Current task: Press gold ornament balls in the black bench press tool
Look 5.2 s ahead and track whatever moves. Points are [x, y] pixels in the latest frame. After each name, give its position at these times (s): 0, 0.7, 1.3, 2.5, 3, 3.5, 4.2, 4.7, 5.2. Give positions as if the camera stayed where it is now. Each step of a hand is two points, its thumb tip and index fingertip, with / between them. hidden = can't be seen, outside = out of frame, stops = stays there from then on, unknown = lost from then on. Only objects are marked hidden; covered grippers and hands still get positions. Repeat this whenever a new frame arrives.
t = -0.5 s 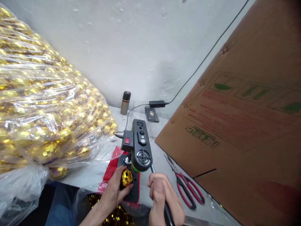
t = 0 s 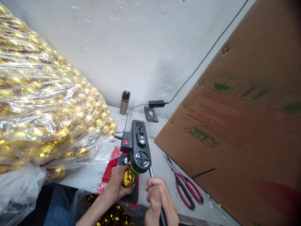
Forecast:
gold faceted ornament ball: [128, 178] [129, 178] [129, 178] [129, 188] hidden hidden hidden hidden hidden
gold faceted ornament ball: hidden hidden hidden hidden hidden [111, 152] [125, 178] stops
left hand: [130, 184]/[130, 172] [131, 185]/[130, 174] [131, 184]/[130, 173] [127, 193]/[129, 178] unknown
right hand: [154, 186]/[144, 202] [153, 197]/[141, 206] [152, 198]/[140, 205] unknown

